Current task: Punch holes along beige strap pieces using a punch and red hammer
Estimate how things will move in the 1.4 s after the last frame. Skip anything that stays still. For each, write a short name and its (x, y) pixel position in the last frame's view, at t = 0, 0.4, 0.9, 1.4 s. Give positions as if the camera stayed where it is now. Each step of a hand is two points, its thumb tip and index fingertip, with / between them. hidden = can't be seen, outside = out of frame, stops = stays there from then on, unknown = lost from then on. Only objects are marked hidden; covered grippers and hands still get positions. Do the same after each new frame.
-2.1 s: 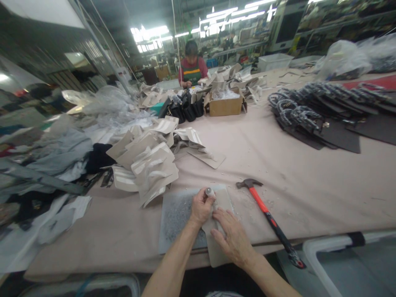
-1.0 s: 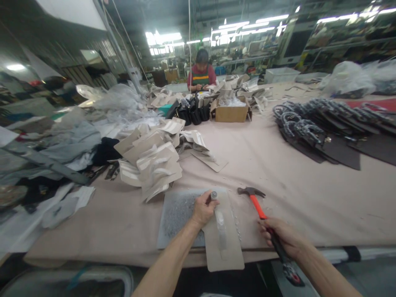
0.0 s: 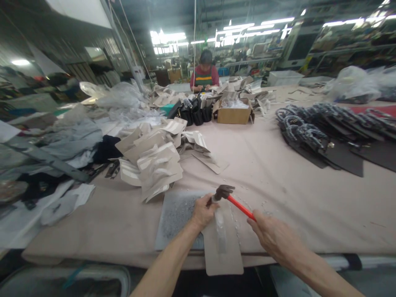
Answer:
red and black claw hammer: (250, 215) (257, 214) (262, 223) (262, 223)
metal hole punch: (213, 200) (214, 199) (197, 183) (208, 193)
beige strap piece: (222, 235) (222, 235) (209, 239) (219, 235)
left hand: (216, 206)/(218, 202) (217, 206)/(217, 193) (204, 183)/(201, 182) (215, 195)/(212, 192)
right hand: (248, 221)/(252, 226) (255, 220)/(253, 214) (226, 223)/(223, 222) (218, 225)/(221, 209)

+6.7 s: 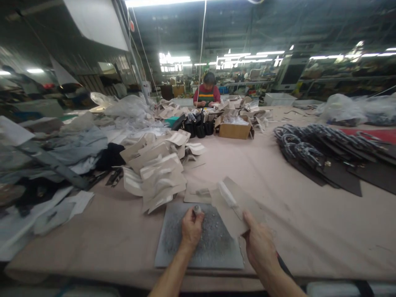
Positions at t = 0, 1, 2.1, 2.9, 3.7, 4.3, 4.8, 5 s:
red and black claw hammer: (280, 261) (280, 261) (259, 233) (265, 238) (270, 240) (270, 240) (265, 237) (266, 238)
metal hole punch: (197, 211) (214, 208) (219, 214) (220, 213) (196, 184) (217, 204) stops
beige strap piece: (236, 206) (227, 251) (227, 251) (227, 251) (230, 253) stops
left hand: (204, 211)/(202, 209) (223, 210)/(219, 208) (222, 217)/(223, 214) (224, 218)/(225, 217) (206, 189)/(201, 184) (224, 208)/(221, 203) (225, 209)/(222, 206) (225, 210)/(222, 207)
right hand: (244, 209)/(240, 212) (261, 277)/(264, 284) (255, 234)/(258, 240) (262, 240)/(264, 247) (236, 234)/(234, 232) (224, 233)/(224, 229) (256, 230)/(258, 228) (265, 237)/(266, 237)

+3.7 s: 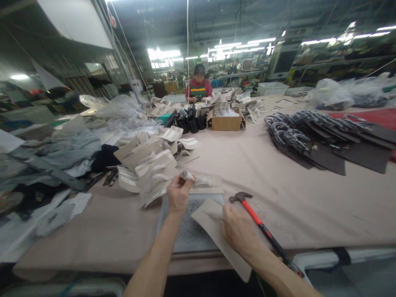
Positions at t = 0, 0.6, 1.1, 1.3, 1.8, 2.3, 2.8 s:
red and black claw hammer: (258, 222) (258, 222) (255, 219) (257, 221) (252, 224) (244, 200) (249, 197)
metal hole punch: (186, 176) (209, 194) (209, 195) (210, 196) (213, 198) stops
left hand: (195, 179)/(191, 175) (216, 196)/(213, 193) (216, 197)/(214, 196) (217, 198)/(215, 197) (218, 203)/(217, 199) (219, 204)/(219, 201) (219, 204)/(219, 204)
right hand: (226, 218)/(225, 217) (216, 219)/(217, 216) (246, 214)/(249, 213) (256, 220)/(257, 220) (243, 214)/(245, 220) (240, 202)/(244, 208) (243, 201)/(247, 209)

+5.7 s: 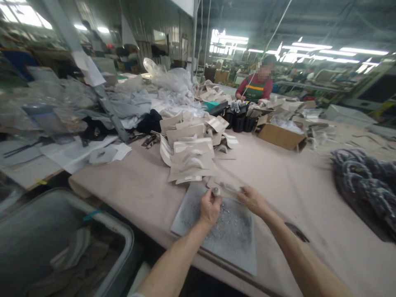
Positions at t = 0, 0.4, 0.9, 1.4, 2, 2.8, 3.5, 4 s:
metal hole punch: (216, 192) (192, 188) (188, 191) (190, 191) (194, 192) (241, 207) (239, 208) (243, 211)
beige strap piece: (228, 189) (240, 198) (345, 266) (314, 280) (252, 265) (251, 256) (246, 252) (250, 257)
left hand: (222, 196)/(221, 193) (198, 188)/(197, 189) (195, 191)/(192, 192) (197, 193)/(193, 192) (202, 196)/(196, 188) (248, 213)/(246, 209) (247, 215)/(244, 212) (246, 218)/(246, 217)
right hand: (240, 193)/(240, 191) (231, 205)/(232, 209) (304, 238)/(301, 243) (281, 262)/(278, 271) (241, 248)/(239, 261) (247, 241)/(245, 229) (241, 236)/(235, 232) (265, 247)/(260, 239)

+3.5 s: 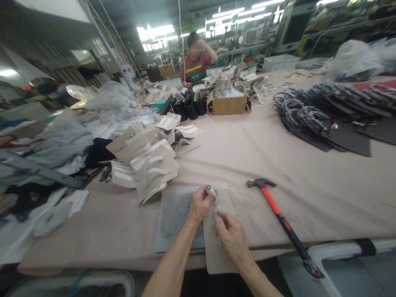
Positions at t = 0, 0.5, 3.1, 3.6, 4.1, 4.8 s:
red and black claw hammer: (278, 214) (278, 214) (278, 214) (278, 214) (278, 214) (268, 221)
metal hole punch: (209, 191) (213, 191) (189, 181) (207, 187) (212, 194) (218, 196)
beige strap piece: (221, 229) (223, 231) (221, 208) (224, 238) (226, 241) (227, 242)
left hand: (216, 193)/(215, 191) (217, 196)/(217, 195) (199, 183)/(197, 183) (215, 191)/(213, 188) (220, 198)/(219, 196) (221, 203)/(223, 201)
right hand: (216, 216)/(215, 213) (236, 213)/(235, 207) (233, 207)/(229, 199) (218, 218)/(218, 212) (237, 220)/(237, 210) (258, 216)/(262, 216)

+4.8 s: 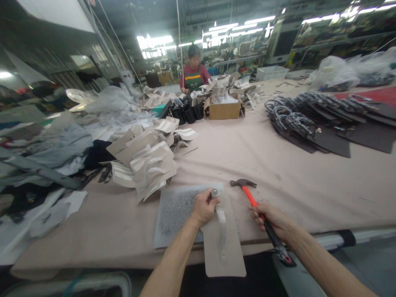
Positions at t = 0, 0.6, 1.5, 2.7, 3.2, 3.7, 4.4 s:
red and black claw hammer: (259, 211) (266, 189) (252, 207) stops
metal hole punch: (214, 194) (215, 195) (215, 195) (185, 195) (185, 194) (186, 192) (183, 197)
beige strap piece: (223, 235) (223, 235) (222, 237) (227, 216) outside hidden hidden
beige strap piece: (155, 176) (155, 176) (155, 176) (155, 176) (155, 176) (150, 177) (216, 225)
left hand: (217, 200)/(219, 198) (217, 202)/(218, 200) (220, 202)/(219, 199) (192, 199)/(190, 196) unknown
right hand: (251, 211)/(255, 211) (260, 194)/(267, 204) (234, 222)/(221, 209) (222, 196)/(224, 191) unknown

